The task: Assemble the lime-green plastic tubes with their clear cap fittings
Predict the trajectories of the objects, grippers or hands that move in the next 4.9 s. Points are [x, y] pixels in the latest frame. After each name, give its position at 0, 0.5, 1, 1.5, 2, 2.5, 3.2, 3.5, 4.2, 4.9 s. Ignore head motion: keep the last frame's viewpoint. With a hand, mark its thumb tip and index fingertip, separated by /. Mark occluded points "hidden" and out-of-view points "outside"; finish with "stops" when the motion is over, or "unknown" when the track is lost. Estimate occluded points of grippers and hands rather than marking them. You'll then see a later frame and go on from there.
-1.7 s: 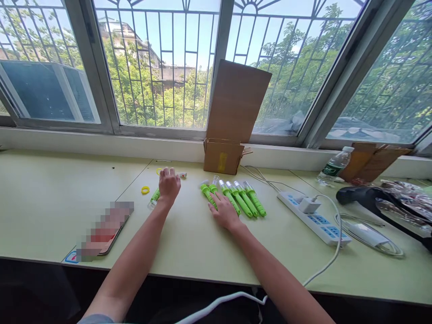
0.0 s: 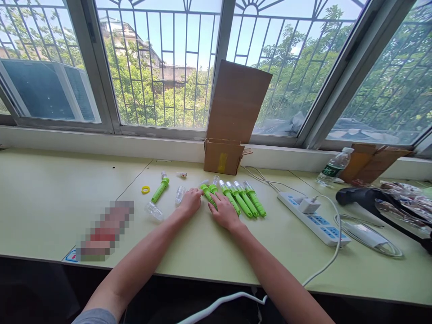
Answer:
left hand: [198, 198]/[204, 198] [200, 194]/[206, 192] [202, 192]/[207, 190] [202, 190]/[203, 187] [196, 181]/[195, 183] [201, 183]/[201, 184] [205, 186]/[204, 183] [204, 186]/[203, 183] [200, 183]/[200, 184] [199, 183]/[199, 186]
right hand: [210, 204]/[210, 194] [212, 202]/[212, 196] [212, 201]/[212, 204] [220, 199]/[215, 195] [215, 203]/[207, 192] stops

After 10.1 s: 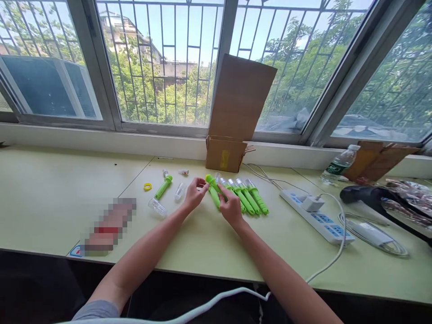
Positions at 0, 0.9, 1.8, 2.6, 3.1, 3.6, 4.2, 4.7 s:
left hand: [210, 184]/[205, 184] [208, 183]/[202, 183] [208, 188]/[201, 185] [211, 185]/[207, 186] [208, 183]/[205, 186] [205, 181]/[204, 182] [214, 191]/[210, 188] [215, 191]/[211, 189]
right hand: [219, 194]/[216, 184] [219, 197]/[212, 188] [220, 200]/[211, 191] [223, 196]/[215, 186] [220, 195]/[214, 185] [218, 197]/[212, 188] [215, 199]/[214, 182] [216, 198]/[215, 181]

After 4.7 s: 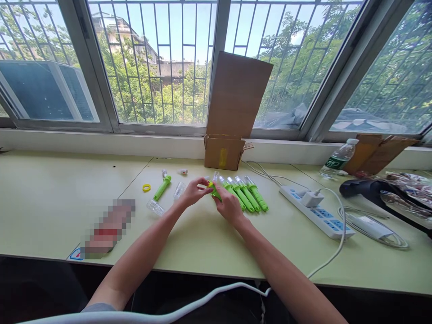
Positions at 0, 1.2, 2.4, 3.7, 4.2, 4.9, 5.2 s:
lime-green plastic tube with yellow ring: [216, 193] [219, 199] [220, 203] [221, 201] [218, 201] [218, 200] [216, 195]
right hand: [215, 197]/[213, 180] [213, 195]/[215, 180] [214, 193]/[215, 182] [218, 190]/[215, 191] [215, 189]/[209, 184] [213, 192]/[211, 184] [209, 195]/[214, 192]

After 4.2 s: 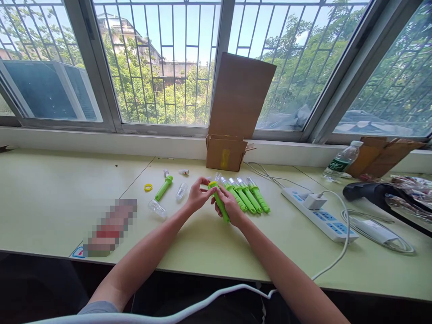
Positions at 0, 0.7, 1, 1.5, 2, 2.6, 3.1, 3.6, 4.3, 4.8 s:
right hand: [217, 190]/[211, 185] [215, 193]/[213, 185] [211, 195]/[215, 193] [212, 194]/[215, 198] [213, 194]/[215, 200] [211, 197]/[213, 198] [211, 199]/[212, 201] [209, 198]/[212, 201] [211, 198]/[213, 201] [208, 201]/[210, 202]

